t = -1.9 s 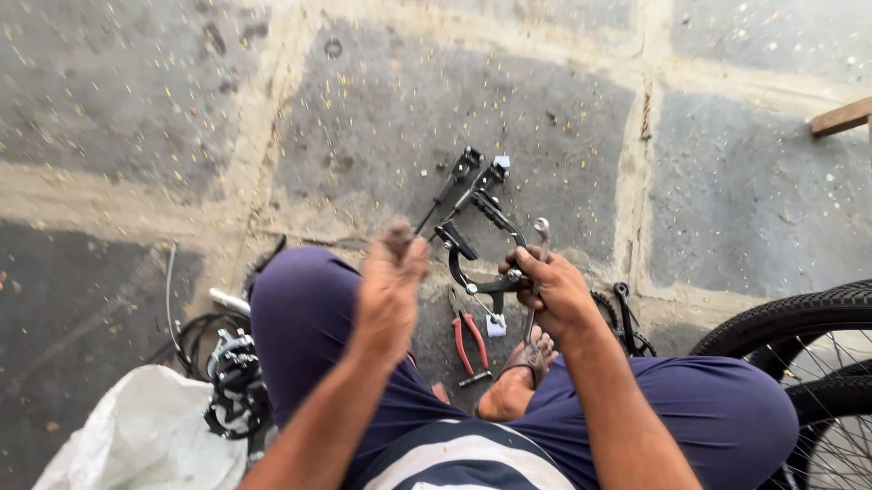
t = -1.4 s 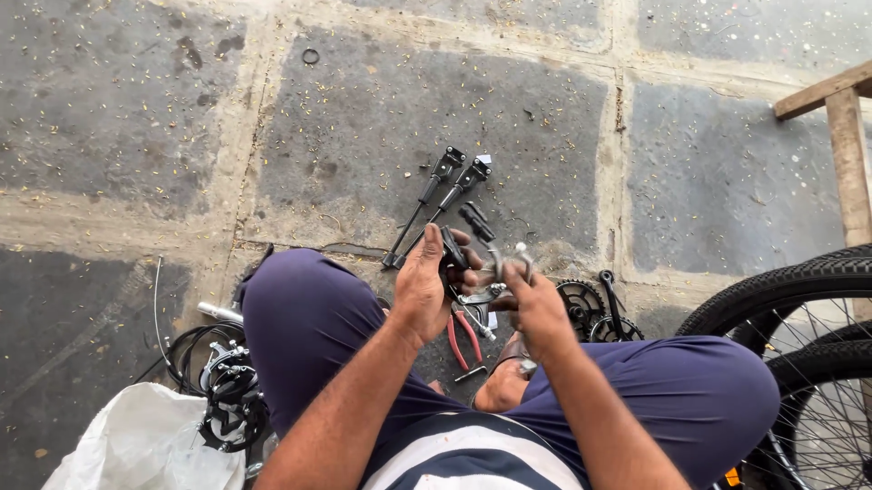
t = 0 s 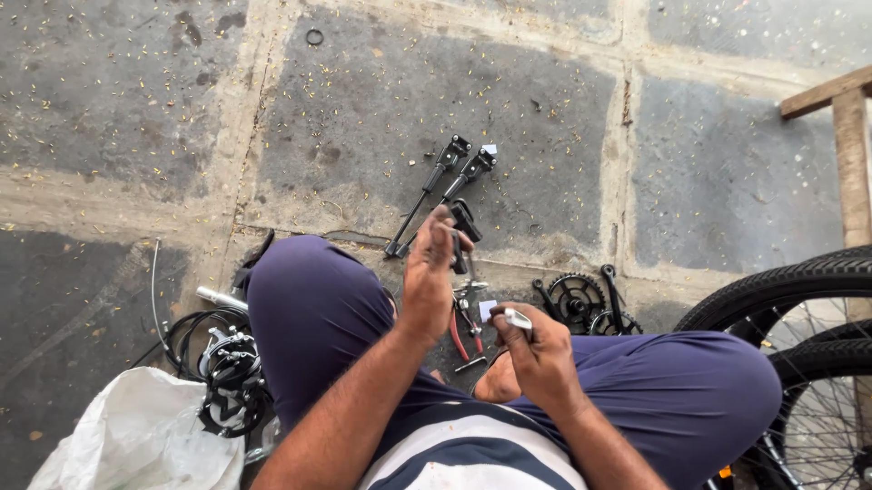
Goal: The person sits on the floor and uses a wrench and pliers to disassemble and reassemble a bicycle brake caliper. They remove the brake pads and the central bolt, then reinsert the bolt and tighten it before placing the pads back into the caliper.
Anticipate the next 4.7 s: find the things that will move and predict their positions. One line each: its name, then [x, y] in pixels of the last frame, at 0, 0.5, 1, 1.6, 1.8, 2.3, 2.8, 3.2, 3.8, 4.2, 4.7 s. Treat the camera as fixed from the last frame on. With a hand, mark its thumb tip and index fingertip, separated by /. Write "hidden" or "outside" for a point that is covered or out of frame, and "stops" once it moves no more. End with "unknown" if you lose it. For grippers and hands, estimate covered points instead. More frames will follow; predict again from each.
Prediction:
black bicycle brake caliper: [463, 261] [458, 271] [454, 278] [456, 281] [456, 283] [460, 282] [460, 278] [460, 277] [489, 277] [470, 270] [466, 268]
silver combination wrench: [510, 317] [496, 341] [523, 333] [532, 352] [524, 367] [529, 350] [529, 352] [536, 343] [523, 326] [521, 293] [527, 303]
left hand: [429, 228]/[456, 218] [434, 236]/[436, 215] [435, 224]/[438, 218] [432, 224]/[435, 217] [431, 224]/[437, 219] [430, 222]/[440, 219] [426, 220]/[437, 217] [430, 219]/[442, 216] [457, 243]/[489, 235] [464, 236]/[490, 242] [437, 224]/[486, 239]
right hand: [498, 322]/[494, 316] [489, 351]/[486, 343] [494, 357]/[497, 335] [498, 356]/[510, 335] [501, 353]/[509, 336] [515, 336]/[513, 346] [512, 334]/[507, 340] [524, 324]/[510, 318] [517, 287]/[505, 285] [506, 291]/[499, 295] [504, 305]/[497, 292]

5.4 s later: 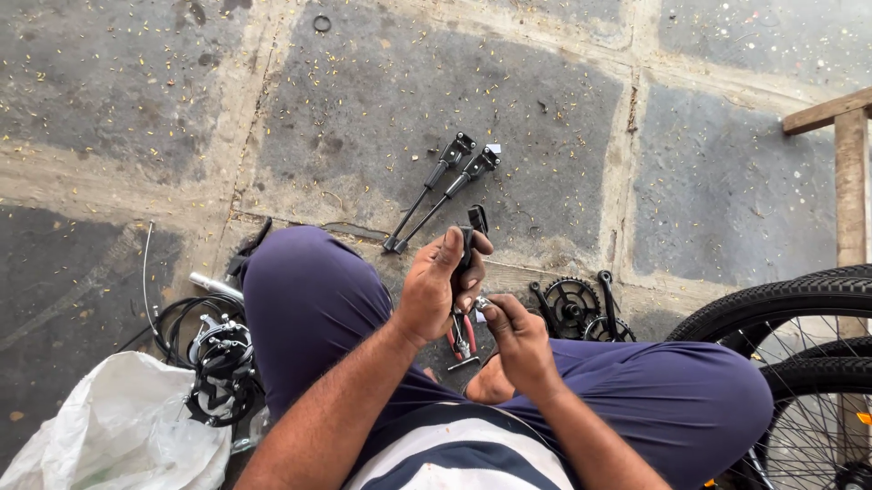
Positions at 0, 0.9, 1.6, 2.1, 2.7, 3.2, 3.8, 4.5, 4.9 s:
black bicycle brake caliper: [469, 267] [481, 276] [492, 317] [489, 308] [500, 308] [499, 307] [485, 278] [472, 271] [463, 275]
silver combination wrench: [490, 308] [540, 322] [573, 326] [569, 310] [557, 329] [565, 322] [602, 267] [559, 304] [591, 274]
left hand: [446, 228]/[487, 251] [520, 287]/[509, 295] [492, 274]/[520, 317] [488, 261]/[509, 296] [504, 278]/[520, 283] [502, 277]/[519, 282] [510, 280]/[518, 274] [506, 277]/[511, 266] [507, 283]/[511, 269]
right hand: [492, 309]/[487, 306] [505, 318]/[507, 322] [521, 337]/[528, 309] [533, 305]/[540, 282] [520, 304]/[521, 278] [516, 300]/[531, 292] [527, 313]/[535, 312] [514, 308]/[519, 305] [520, 309]/[522, 290]

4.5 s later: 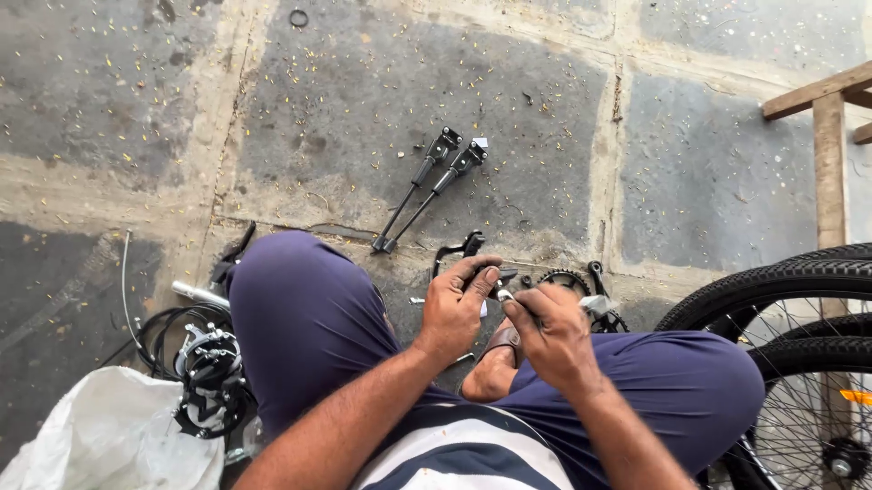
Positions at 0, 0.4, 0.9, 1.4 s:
black bicycle brake caliper: [463, 269] [455, 274] [459, 274] [492, 301]
silver combination wrench: [552, 299] [584, 269] [559, 305] [553, 340]
left hand: [498, 274]/[503, 263] [499, 280]/[503, 266] [501, 278]/[508, 271] [465, 248]/[489, 253]
right hand: [507, 305]/[512, 302] [514, 307]/[515, 287] [505, 299]/[512, 300] [530, 301]/[523, 289]

